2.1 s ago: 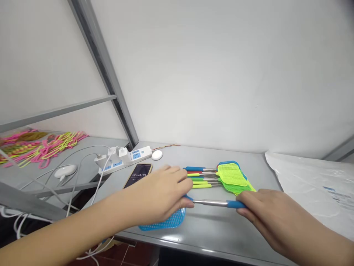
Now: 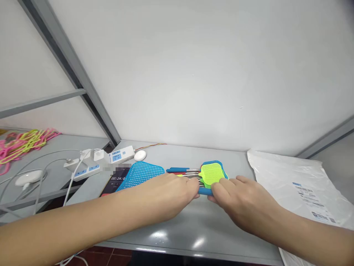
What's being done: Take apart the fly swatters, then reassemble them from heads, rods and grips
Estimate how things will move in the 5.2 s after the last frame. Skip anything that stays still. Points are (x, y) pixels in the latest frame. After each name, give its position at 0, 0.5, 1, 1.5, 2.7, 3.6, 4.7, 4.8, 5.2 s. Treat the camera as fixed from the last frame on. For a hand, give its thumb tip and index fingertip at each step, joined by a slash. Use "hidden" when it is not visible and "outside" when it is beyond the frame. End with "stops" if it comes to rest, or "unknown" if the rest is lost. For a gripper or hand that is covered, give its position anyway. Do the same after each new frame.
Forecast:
blue fly swatter head: (141, 177) (144, 179) (144, 179) (149, 173) (162, 148) (153, 143) (174, 129) (171, 133) (159, 137)
telescopic metal rod: hidden (200, 196) (201, 198) hidden (182, 166) (171, 165) (181, 146) (178, 148) (170, 154)
blue swatter grip: (207, 191) (211, 197) (215, 201) (210, 193) (196, 180) (190, 191) (185, 166) (184, 165) (177, 164)
left hand: (179, 194)/(184, 203) (179, 197)/(186, 206) (182, 198)/(186, 209) (210, 200)/(205, 189) (185, 167)/(195, 174) (176, 165)/(182, 181) (182, 141)/(186, 150) (179, 142)/(183, 151) (171, 147)/(172, 152)
right hand: (214, 195)/(225, 201) (220, 201)/(228, 206) (224, 205)/(232, 211) (217, 193)/(220, 201) (198, 184)/(197, 183) (194, 189)/(200, 207) (184, 157)/(181, 162) (183, 159)/(179, 160) (177, 165)/(179, 169)

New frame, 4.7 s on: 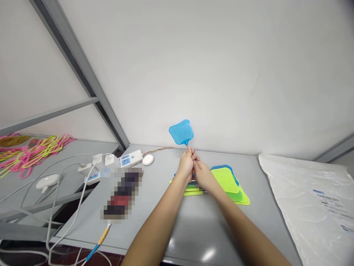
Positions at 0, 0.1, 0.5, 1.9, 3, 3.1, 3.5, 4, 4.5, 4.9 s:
blue fly swatter head: (181, 132) (178, 136) (166, 141) (167, 144) (170, 143) (172, 141) (188, 138) (206, 178) (206, 159) (187, 163)
telescopic metal rod: (189, 150) (186, 152) (177, 157) (178, 164) (180, 164) (182, 165) (183, 174) (193, 211) (191, 214) (174, 203)
blue swatter grip: (194, 170) (192, 170) (185, 168) (185, 171) (188, 178) (190, 179) (179, 215) outside outside (183, 243)
left hand: (190, 145)/(194, 154) (187, 145)/(191, 155) (179, 151)/(179, 156) unknown
right hand: (192, 161)/(189, 166) (191, 163)/(187, 164) (185, 169)/(187, 173) (186, 178)/(189, 179) (190, 185)/(189, 187) (191, 184)/(188, 187) (203, 191)/(200, 181) (203, 185)/(201, 187) (205, 165)/(209, 165) (190, 163)/(192, 157)

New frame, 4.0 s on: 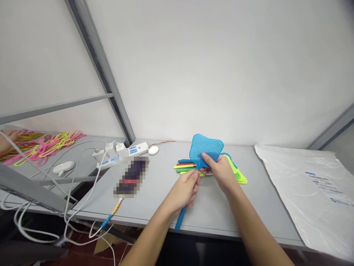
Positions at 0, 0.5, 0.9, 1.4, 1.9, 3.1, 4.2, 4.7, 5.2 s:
blue fly swatter head: (206, 150) (206, 141) (189, 151) stops
telescopic metal rod: (195, 177) (193, 181) (179, 175) (182, 168) (198, 184) (211, 174) (199, 163) hidden hidden
blue swatter grip: (181, 216) (195, 220) (187, 206) (196, 171) (214, 185) (214, 174) (204, 163) (205, 160) (203, 160)
left hand: (201, 172)/(201, 183) (194, 169)/(197, 176) (178, 166)/(181, 169) (178, 164)/(183, 164) (187, 187)/(191, 195) (216, 180)/(211, 180) (200, 160)/(198, 163) (199, 159)/(198, 160) (197, 159)/(197, 161)
right hand: (203, 154)/(201, 161) (205, 147)/(208, 148) (191, 150)/(193, 146) (194, 173)/(194, 174) (213, 188)/(214, 191) (214, 177)/(221, 181) (205, 165)/(211, 171) (210, 164)/(215, 167) (203, 160)/(211, 166)

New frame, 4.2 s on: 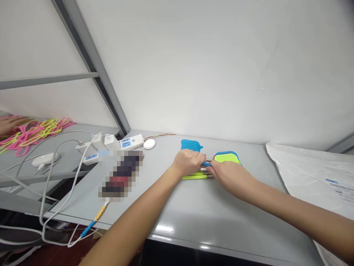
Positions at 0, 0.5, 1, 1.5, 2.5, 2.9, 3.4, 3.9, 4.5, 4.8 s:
blue swatter grip: (207, 164) (208, 160) (206, 160) (204, 156) (203, 157) (204, 156) (213, 163) (221, 185) (214, 168) (213, 171)
left hand: (203, 160)/(200, 163) (201, 158)/(200, 159) (199, 158)/(199, 160) (200, 154)/(197, 156) (197, 156)/(195, 158) (198, 156)/(196, 158) (205, 162)/(204, 164) (222, 186)/(215, 193) (215, 170)/(205, 176) (212, 174)/(202, 180)
right hand: (208, 168)/(215, 175) (215, 166)/(220, 169) (206, 162)/(216, 170) (214, 156)/(215, 159) (216, 162)/(212, 162) (218, 156)/(214, 159) (213, 164)/(222, 174) (227, 188)/(226, 192) (227, 171)/(223, 175) (227, 172)/(225, 177)

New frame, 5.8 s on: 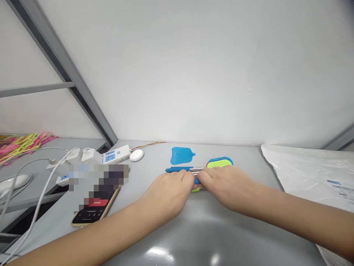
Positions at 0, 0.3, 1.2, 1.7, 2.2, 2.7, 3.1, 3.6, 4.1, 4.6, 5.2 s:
telescopic metal rod: hidden hidden (180, 164) (191, 153) (183, 154) (155, 171) (141, 155) (183, 156) (175, 166) (187, 163) (187, 163)
blue swatter grip: (197, 180) (201, 188) (238, 156) (220, 160) (225, 175) (218, 173) (202, 178) (213, 158) (204, 162) (206, 155) (211, 158)
lime swatter head with metal rod: (220, 165) (220, 165) (220, 165) (220, 165) (220, 165) (220, 165) (220, 165) (221, 176) (232, 197) (232, 196) (235, 195)
lime swatter grip: (170, 176) (170, 176) (170, 176) (170, 176) (170, 176) (168, 178) (166, 178) (164, 179) (165, 189) (182, 190) (183, 189)
bunch of colorful fly swatters: (200, 173) (200, 173) (200, 173) (200, 173) (200, 173) (200, 173) (200, 173) (199, 181) (204, 198) stops
left hand: (190, 185)/(187, 190) (195, 191)/(186, 196) (161, 172)/(156, 177) (181, 160)/(183, 159) (179, 160)/(181, 169) (179, 164)/(184, 165) (185, 169)/(187, 165) (197, 184)/(194, 172) (205, 203)/(200, 187) (190, 178)/(188, 177) (194, 187)/(193, 182)
right hand: (211, 184)/(209, 189) (216, 191)/(214, 196) (242, 160)/(247, 163) (223, 163)/(217, 158) (221, 174)/(215, 169) (217, 176)/(213, 175) (195, 184)/(190, 182) (212, 159)/(209, 160) (203, 166)/(200, 164) (209, 157)/(203, 154) (209, 190)/(207, 186)

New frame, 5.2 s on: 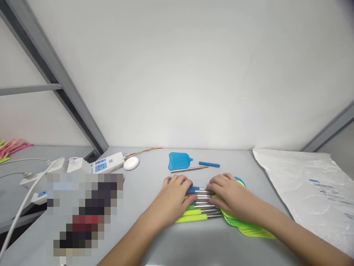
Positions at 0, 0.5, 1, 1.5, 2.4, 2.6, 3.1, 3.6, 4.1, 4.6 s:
telescopic metal rod: (190, 169) (190, 169) (196, 177) (194, 181) stops
lime swatter head with metal rod: (238, 199) (237, 188) (237, 189) (245, 190) (266, 179) (263, 182) (343, 215) outside outside (307, 163)
lime swatter grip: (184, 197) (185, 196) (177, 197) (180, 194) (208, 190) (211, 194) (244, 258) outside (227, 238) (175, 166)
left hand: (197, 195)/(195, 190) (189, 182)/(188, 181) (178, 175)/(177, 178) (176, 166)/(176, 171) (204, 195)/(197, 201) (206, 198)/(202, 202) (236, 258)/(222, 262) outside/(231, 259) (206, 225)/(189, 238) (183, 165)/(186, 167)
right hand: (212, 196)/(208, 192) (212, 195)/(208, 189) (213, 194)/(210, 195) (220, 194)/(216, 196) (218, 192)/(221, 191) (216, 193)/(221, 196) (259, 252)/(267, 254) (282, 260)/outside (290, 212)/(287, 223) (244, 175)/(252, 180)

